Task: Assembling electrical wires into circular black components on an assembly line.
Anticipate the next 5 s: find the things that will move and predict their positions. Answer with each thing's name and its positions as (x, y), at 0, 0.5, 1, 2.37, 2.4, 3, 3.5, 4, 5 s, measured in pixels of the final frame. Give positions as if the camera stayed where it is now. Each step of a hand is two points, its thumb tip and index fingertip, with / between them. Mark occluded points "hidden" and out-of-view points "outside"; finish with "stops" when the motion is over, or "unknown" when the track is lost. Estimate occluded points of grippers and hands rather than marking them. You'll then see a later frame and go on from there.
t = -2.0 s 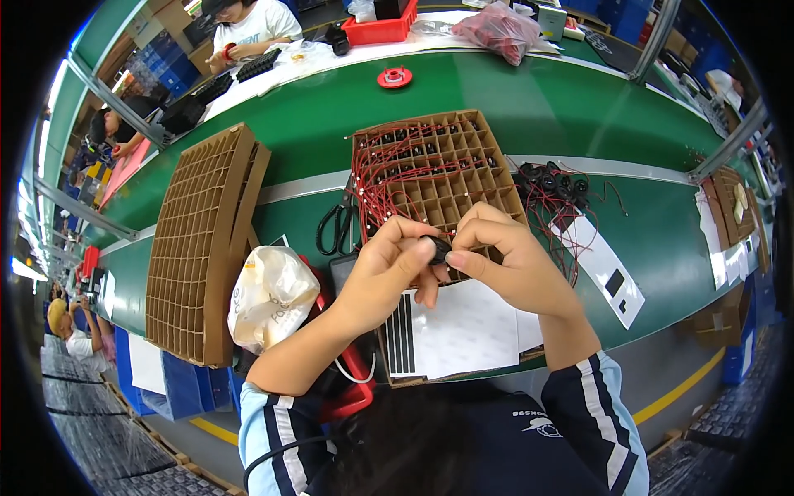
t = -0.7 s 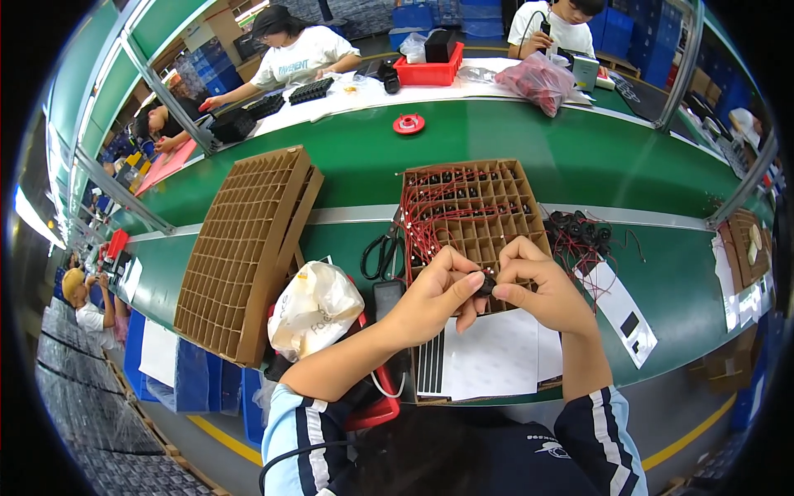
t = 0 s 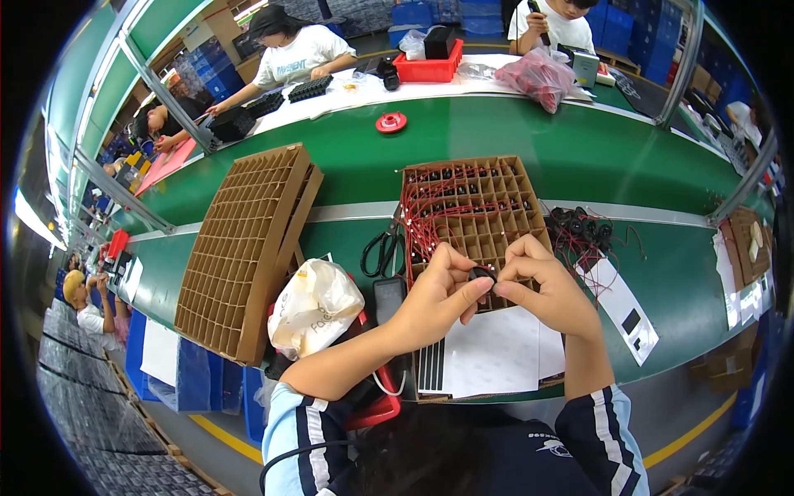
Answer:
round black speaker with red wires: (483, 278) (485, 277) (484, 275) (487, 273) (486, 272) (477, 265) (485, 281) (488, 298) (496, 294)
left hand: (487, 279)/(469, 268) (481, 274)/(475, 266) (477, 267)/(474, 266) (482, 278)/(477, 261) (482, 278)/(477, 260) (478, 269)/(461, 254) (475, 275)/(474, 266) (469, 289)/(493, 261) (452, 264)/(457, 235)
right hand: (498, 292)/(506, 288) (503, 292)/(508, 289) (501, 285)/(506, 284) (502, 286)/(511, 285) (501, 285)/(510, 285) (506, 292)/(515, 288) (503, 288)/(510, 287) (487, 326)/(515, 282) (475, 316)/(485, 260)

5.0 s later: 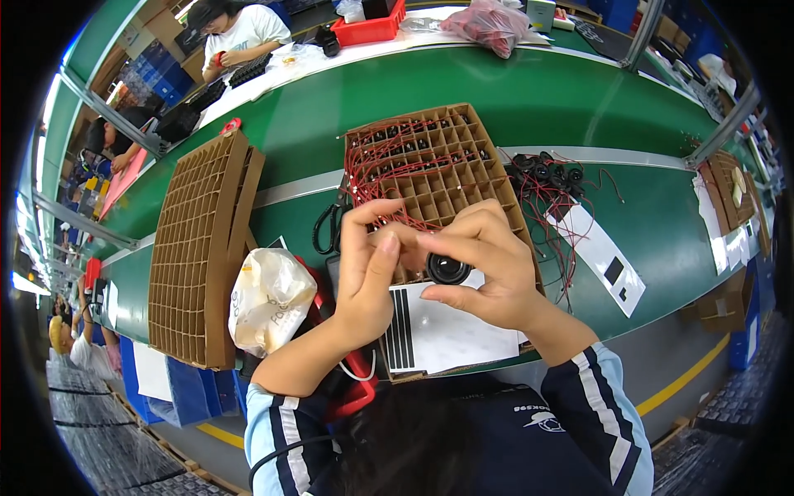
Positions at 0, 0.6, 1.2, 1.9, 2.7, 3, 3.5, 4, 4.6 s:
round black speaker with red wires: (448, 265) (430, 268) (421, 266) (411, 264) (389, 321) (418, 312) (388, 336) (391, 336) (395, 334)
left hand: (391, 237)/(395, 202) (407, 245)/(420, 215) (404, 231)/(422, 210) (400, 223)/(430, 213) (384, 313)/(410, 297) (435, 301)/(428, 312) (392, 324)/(405, 329) (402, 323)/(410, 335) (405, 316)/(412, 330)
right hand: (426, 294)/(426, 228) (424, 301)/(418, 238) (426, 299)/(418, 240) (423, 290)/(428, 225) (560, 271)/(560, 254) (624, 293)/(629, 285) (623, 294)/(627, 288) (624, 286)/(632, 277) (628, 278)/(631, 279)

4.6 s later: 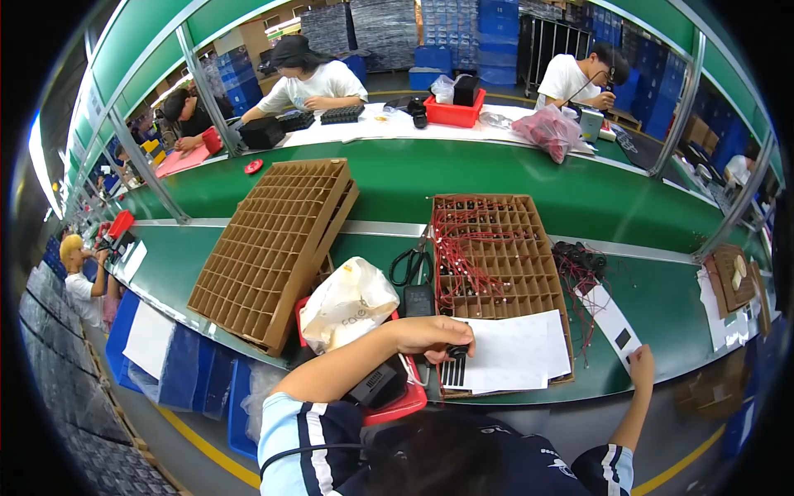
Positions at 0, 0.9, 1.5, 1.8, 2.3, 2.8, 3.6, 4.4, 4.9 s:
round black speaker with red wires: (457, 351) (440, 294) (438, 293) (436, 293) (439, 295) (441, 296) (442, 299) (586, 256) hidden
left hand: (470, 336)/(469, 351) (436, 264)/(444, 294) (435, 265)/(444, 293) (433, 266)/(442, 293) (436, 268)/(445, 291) (442, 270)/(445, 288) (444, 275)/(453, 291) (460, 307)/(465, 305) (457, 306)/(459, 310)
right hand: (633, 354)/(635, 354) (457, 297)/(458, 296) (446, 293)/(447, 292) (446, 293)/(448, 291) (450, 293)/(450, 293) (450, 297)/(454, 290) (442, 301)/(433, 288) (583, 263)/(584, 250) (533, 232)/(534, 226)

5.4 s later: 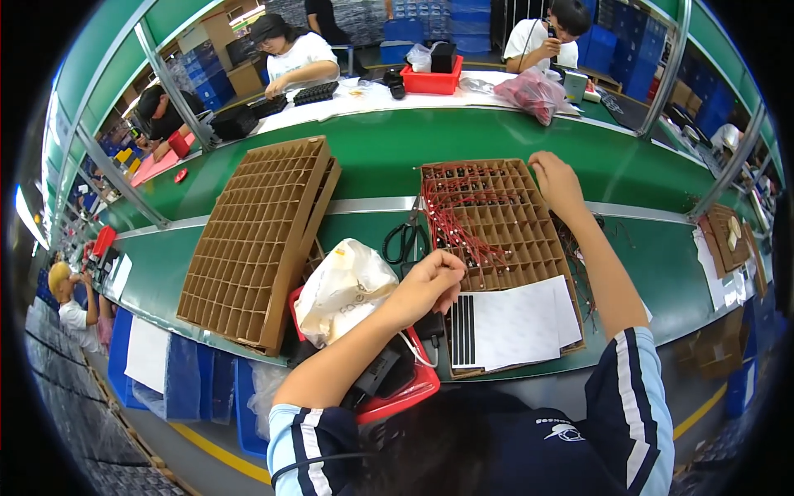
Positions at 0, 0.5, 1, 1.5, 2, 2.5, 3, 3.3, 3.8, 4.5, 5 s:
round black speaker with red wires: hidden (478, 264) (452, 291) (452, 288) (449, 292) (455, 295) (461, 300) (469, 302) (471, 280) (516, 271) (513, 254)
thin black foam strip: (471, 329) (471, 329) (471, 329) (471, 329) (477, 336) (506, 335) (514, 297) (484, 255) (505, 245) (572, 232) (557, 239)
left hand: (460, 270)/(461, 271) (430, 239)/(450, 244) (461, 294)/(462, 286) (463, 295)/(462, 284) (460, 299)/(458, 290) (468, 303)/(465, 292) (467, 313)/(468, 293) (471, 315)/(479, 296) (482, 286)/(479, 269) (516, 282)/(525, 262) (512, 263)/(512, 237)
right hand: (538, 166)/(536, 163) (464, 283)/(457, 263) (473, 318)/(472, 295) (472, 312)/(474, 291) (469, 317)/(469, 297) (533, 307)/(532, 321) (511, 273)/(521, 243) (498, 282)/(480, 268) (512, 282)/(488, 261) (560, 256)/(555, 251) (550, 267)/(546, 259)

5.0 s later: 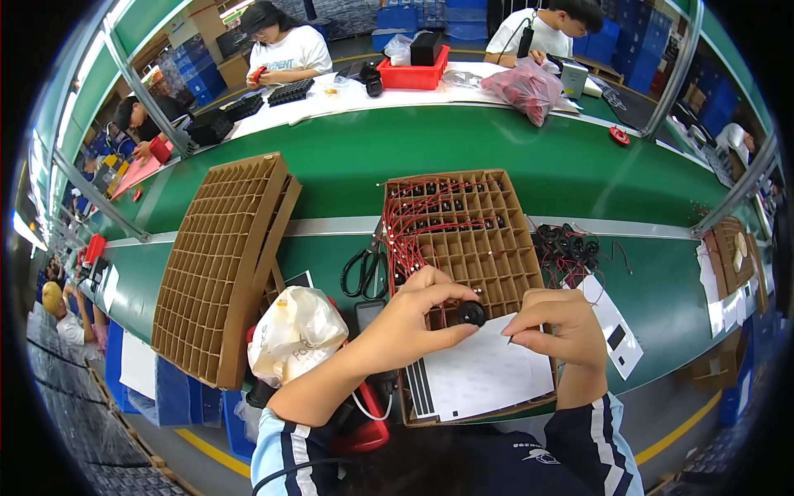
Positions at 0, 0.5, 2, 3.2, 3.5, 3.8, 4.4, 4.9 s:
thin black foam strip: (510, 340) (528, 335) (499, 317) (534, 315) (532, 318) (513, 314) hidden hidden
left hand: (469, 327)/(473, 293) (476, 331)/(481, 305) (465, 316)/(465, 301) (466, 311)/(460, 294) (461, 309)/(462, 298) (459, 299)/(477, 296) (469, 306)/(456, 294) (468, 306)/(465, 302)
right hand: (514, 337)/(510, 330) (524, 334)/(521, 323) (485, 327)/(486, 314) (490, 322)/(494, 318) stops

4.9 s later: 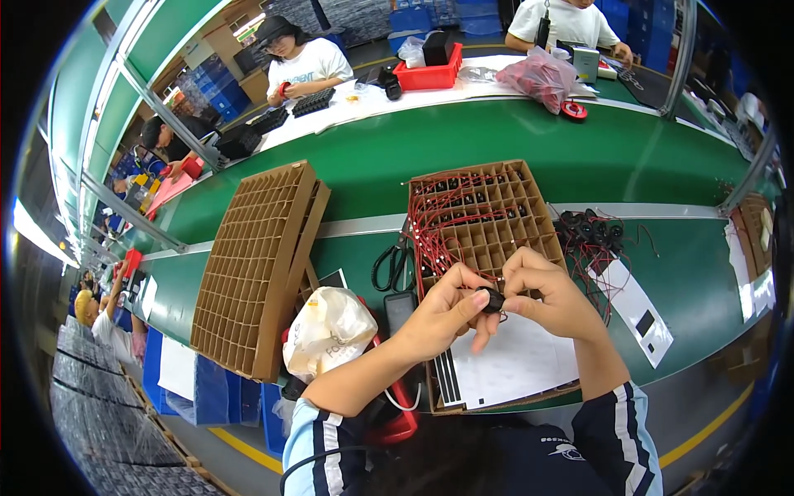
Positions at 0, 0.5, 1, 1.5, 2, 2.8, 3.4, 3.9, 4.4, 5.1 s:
round black speaker with red wires: (490, 300) (487, 293) (493, 300) (484, 291) (486, 289) (488, 292) (485, 293) (490, 301) (488, 306) (494, 320)
left hand: (484, 291)/(483, 288) (487, 294)/(478, 281) (483, 291)/(484, 288) (493, 302)/(489, 278) (490, 294)/(476, 281) (487, 299)/(481, 283) (488, 299)/(487, 283) (484, 294)/(484, 296) (487, 305)/(485, 298) (487, 339)/(504, 306)
right hand: (505, 307)/(514, 302) (501, 306)/(513, 302) (506, 311)/(515, 306) (501, 306)/(511, 300) (502, 306)/(510, 303) (502, 306)/(511, 301) (501, 308)/(510, 306) (503, 312)/(515, 310) (497, 318)/(516, 311) (508, 357)/(526, 314)

